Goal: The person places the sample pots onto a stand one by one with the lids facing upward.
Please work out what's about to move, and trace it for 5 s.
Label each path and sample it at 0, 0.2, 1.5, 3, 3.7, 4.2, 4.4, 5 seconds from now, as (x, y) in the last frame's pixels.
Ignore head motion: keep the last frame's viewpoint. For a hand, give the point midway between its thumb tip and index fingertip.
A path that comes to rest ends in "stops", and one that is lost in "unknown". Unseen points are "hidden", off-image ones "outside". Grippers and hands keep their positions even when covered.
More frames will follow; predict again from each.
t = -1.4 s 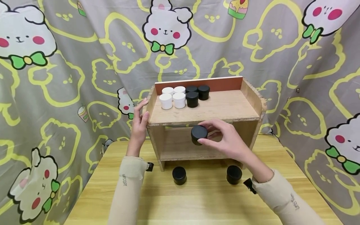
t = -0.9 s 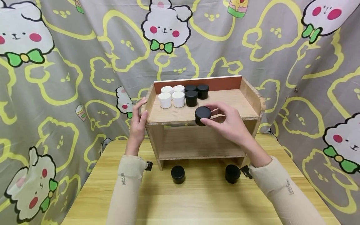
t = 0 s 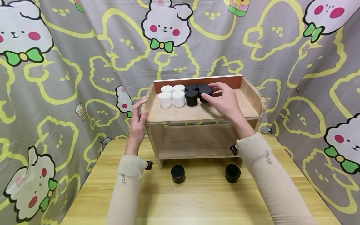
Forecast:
right hand: (206, 90) (206, 90) (205, 92) (206, 92) (209, 92) (194, 133) (187, 154) (182, 174)

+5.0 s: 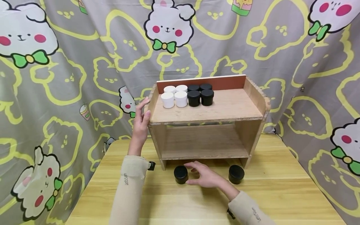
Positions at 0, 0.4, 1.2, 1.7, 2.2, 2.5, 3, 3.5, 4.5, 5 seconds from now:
large black sample pot: (181, 174) (181, 174) (182, 173) (184, 174) (184, 174) (185, 173) (186, 168) (187, 164) (193, 148) (200, 134)
right hand: (185, 174) (182, 174) (182, 175) (183, 176) (183, 175) (184, 173) (184, 169) (186, 164) (193, 148) (200, 133)

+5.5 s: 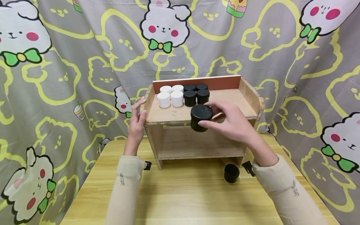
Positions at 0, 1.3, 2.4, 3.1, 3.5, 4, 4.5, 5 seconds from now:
large black sample pot: (201, 117) (218, 81) (218, 83) (215, 88) stops
right hand: (201, 117) (220, 77) (219, 78) (216, 83) stops

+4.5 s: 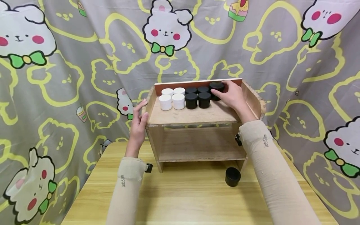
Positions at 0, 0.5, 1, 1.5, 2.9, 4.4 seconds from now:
right hand: (218, 86) (219, 86) (224, 89) (224, 114) (242, 177) (231, 177)

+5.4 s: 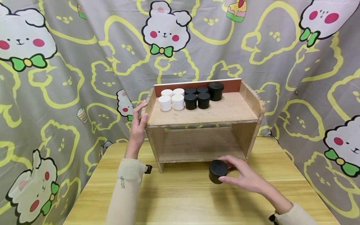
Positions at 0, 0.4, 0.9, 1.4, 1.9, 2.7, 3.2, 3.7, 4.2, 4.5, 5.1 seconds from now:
large black sample pot: (218, 171) (220, 165) (222, 156) (222, 142) (224, 129) (224, 103) (222, 97) (221, 96) (220, 98) stops
right hand: (219, 171) (221, 164) (222, 156) (222, 142) (225, 127) (227, 99) (224, 93) (223, 91) (221, 93) stops

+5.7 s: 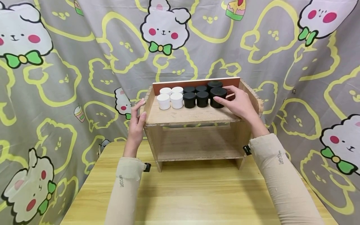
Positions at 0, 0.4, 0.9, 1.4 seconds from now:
right hand: (219, 94) (220, 93) (223, 91) (227, 95)

